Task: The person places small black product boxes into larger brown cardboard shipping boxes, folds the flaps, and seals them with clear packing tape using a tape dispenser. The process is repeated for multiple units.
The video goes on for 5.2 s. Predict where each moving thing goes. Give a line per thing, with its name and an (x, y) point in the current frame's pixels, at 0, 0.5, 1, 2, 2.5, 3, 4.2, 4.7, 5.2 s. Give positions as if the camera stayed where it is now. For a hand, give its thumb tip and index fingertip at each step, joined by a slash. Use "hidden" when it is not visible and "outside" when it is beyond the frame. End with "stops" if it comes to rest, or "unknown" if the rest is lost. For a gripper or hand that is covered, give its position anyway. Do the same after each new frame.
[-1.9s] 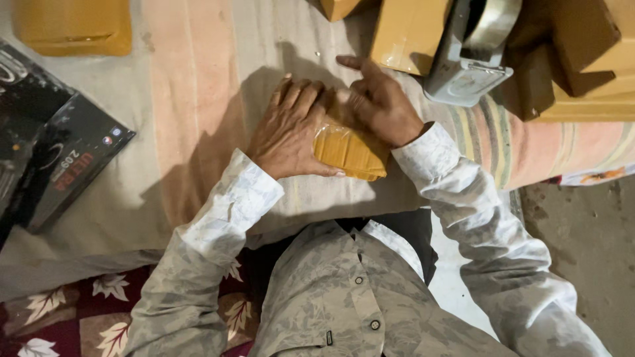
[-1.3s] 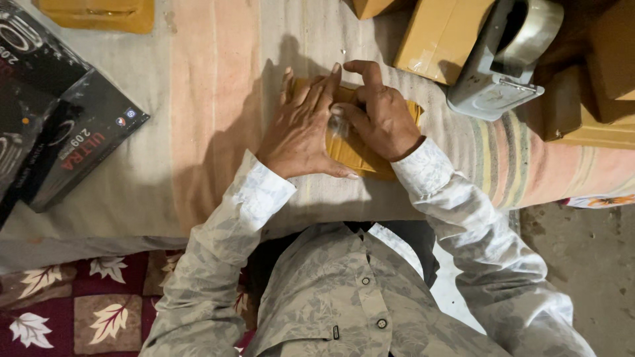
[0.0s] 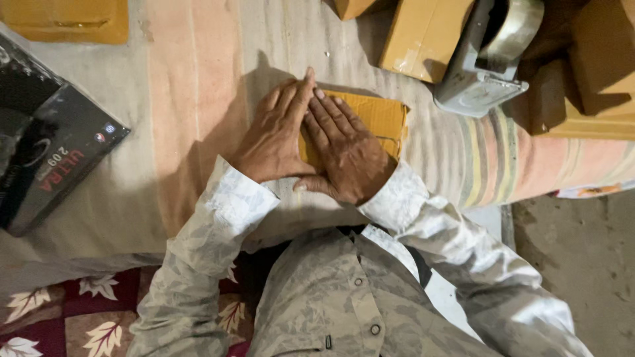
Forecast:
small brown cardboard box: (342, 131) (335, 125) (344, 126) (346, 133) (343, 136) (338, 128) (324, 109) (320, 108) (295, 37)
left hand: (330, 177)/(310, 71) (336, 181)/(339, 94) (349, 191)/(338, 92) (325, 88)/(300, 74) (313, 181)/(304, 122) (324, 93)/(294, 76) (291, 154)/(279, 114) (264, 105)/(250, 81) (221, 120)/(220, 102)
right hand: (296, 189)/(309, 110) (324, 187)/(355, 106) (329, 199)/(352, 97) (350, 122)/(377, 86) (359, 183)/(367, 129) (357, 80)/(366, 85) (377, 162)/(380, 108) (381, 134)/(383, 106) (368, 70)/(354, 67)

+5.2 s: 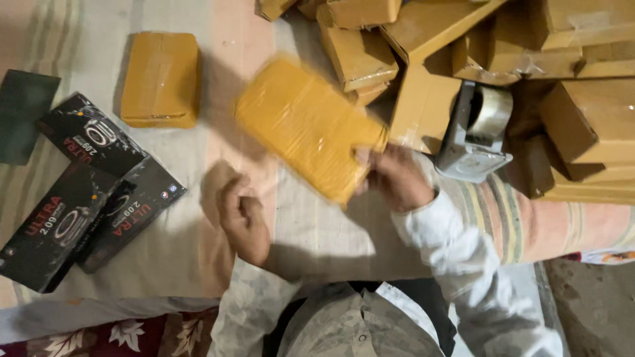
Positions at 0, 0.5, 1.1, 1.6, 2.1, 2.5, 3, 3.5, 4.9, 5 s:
small brown cardboard box: (161, 79) (161, 79) (161, 77) (303, 183) (299, 173) (301, 175) (303, 180) (300, 174) (314, 177) (316, 171)
left hand: (249, 190)/(250, 176) (286, 196)/(282, 190) (211, 106)/(139, 79) (282, 227)/(289, 182) (293, 207)/(275, 159) (293, 200)/(277, 166) (313, 227)/(308, 215) (290, 189)/(277, 140) (107, 228)/(39, 188) (112, 220)/(25, 180)
right hand: (367, 152)/(357, 149) outside (327, 209)/(323, 198) (341, 196)/(350, 172) (343, 182)/(344, 169) (328, 180)/(333, 154) (326, 187)/(320, 144) (324, 163)/(321, 137) (316, 196)/(317, 115) (317, 197)/(319, 116)

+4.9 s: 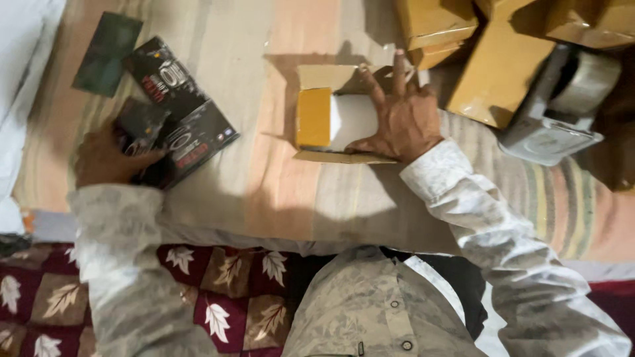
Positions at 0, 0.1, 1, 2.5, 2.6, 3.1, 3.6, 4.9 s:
small brown cardboard box: (352, 116) (355, 112) (345, 111) (335, 122) (338, 121) (341, 123) (350, 122) (342, 121)
black ULTRA product box: (134, 129) (133, 114) (356, 107) (331, 117) stops
left hand: (165, 154)/(116, 112) (170, 144)/(107, 99) (345, 151)/(357, 69) (319, 166)/(305, 154) (319, 162)/(309, 155) (336, 124)/(312, 79) (381, 163)/(355, 103) (498, 133)/(491, 123)
right hand: (353, 147)/(364, 60) (354, 148)/(366, 63) (378, 114)/(367, 79) (376, 162)/(378, 141) (371, 157)/(377, 145) (383, 126)/(389, 116) (443, 144)/(441, 143) (561, 146)/(552, 160)

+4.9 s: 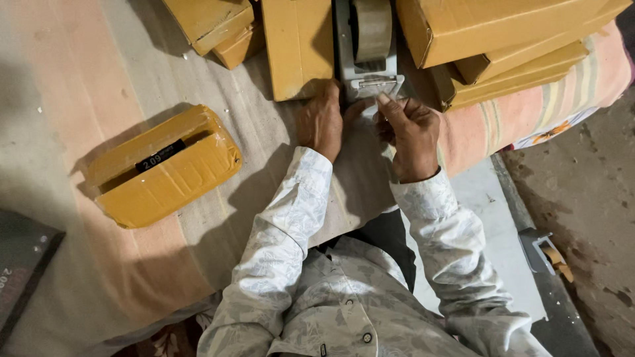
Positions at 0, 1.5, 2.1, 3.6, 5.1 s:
small brown cardboard box: (164, 167) (138, 186) (147, 182) (171, 167) (155, 155)
left hand: (345, 95)/(335, 88) (209, 198)/(109, 174) (206, 197)/(132, 170) (144, 129)/(140, 128) (136, 138)/(123, 133)
right hand: (385, 97)/(385, 112) (143, 159)/(163, 151) (170, 176)/(170, 160) (165, 139)/(170, 116) (155, 134)/(166, 111)

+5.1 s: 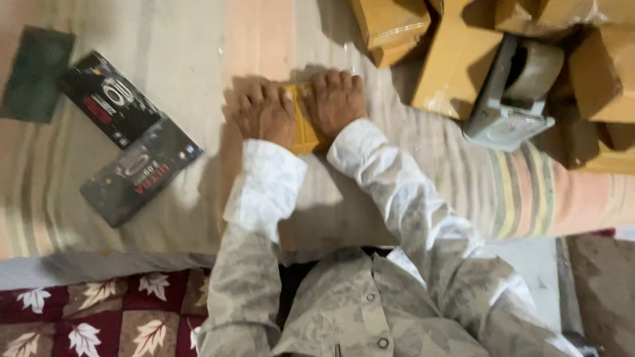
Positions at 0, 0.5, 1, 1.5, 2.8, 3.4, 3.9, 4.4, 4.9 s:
small brown cardboard box: (301, 117) (309, 128) (303, 117) (315, 163) outside hidden hidden hidden hidden
black ULTRA product box: (109, 99) (109, 99) (109, 99) (109, 99) (109, 99) (109, 99) (108, 102) (217, 96) (326, 102)
left hand: (288, 98)/(274, 90) (286, 97)/(275, 96) (288, 97)/(254, 87) (277, 170)/(266, 143) (258, 166)/(254, 157) (233, 167)/(229, 159) (154, 125)/(108, 121) (254, 124)/(202, 103) (172, 191)/(104, 154)
right hand: (305, 100)/(319, 84) (318, 99)/(333, 91) (320, 92)/(343, 81) (371, 131)/(349, 132) outside (236, 151)/(229, 147) (243, 147)/(244, 154) (278, 108)/(276, 98) (281, 113)/(297, 88)

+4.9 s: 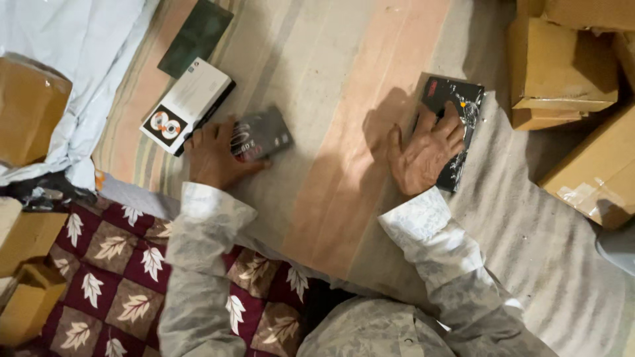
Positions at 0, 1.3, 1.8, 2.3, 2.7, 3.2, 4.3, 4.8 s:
black ULTRA product box: (449, 131) (386, 137) (390, 138) (378, 143) (363, 167) (347, 170) (351, 170) (352, 166)
black ULTRA product box: (253, 137) (333, 101) (333, 101) (331, 103) (320, 124) (313, 135) stops
black ULTRA product box with white back: (188, 105) (259, 117) (274, 120) (266, 129) (260, 137) (252, 147) (252, 147) hidden
long brown cardboard box: hidden hidden hidden hidden hidden hidden (304, 16) (360, 38)
left hand: (270, 163)/(232, 114) (247, 124)/(253, 120) (303, 99)/(268, 68) (326, 95)/(299, 59) (312, 133)/(298, 102) (238, 35)/(230, 29) (253, 25)/(255, 28) (302, 107)/(289, 89)
right hand: (395, 126)/(422, 106) (386, 131)/(401, 114) (387, 135)/(405, 109) (384, 133)/(402, 107) (373, 142)/(390, 141) (360, 140)/(374, 139) (372, 143)/(380, 142) (440, 112)/(427, 101)

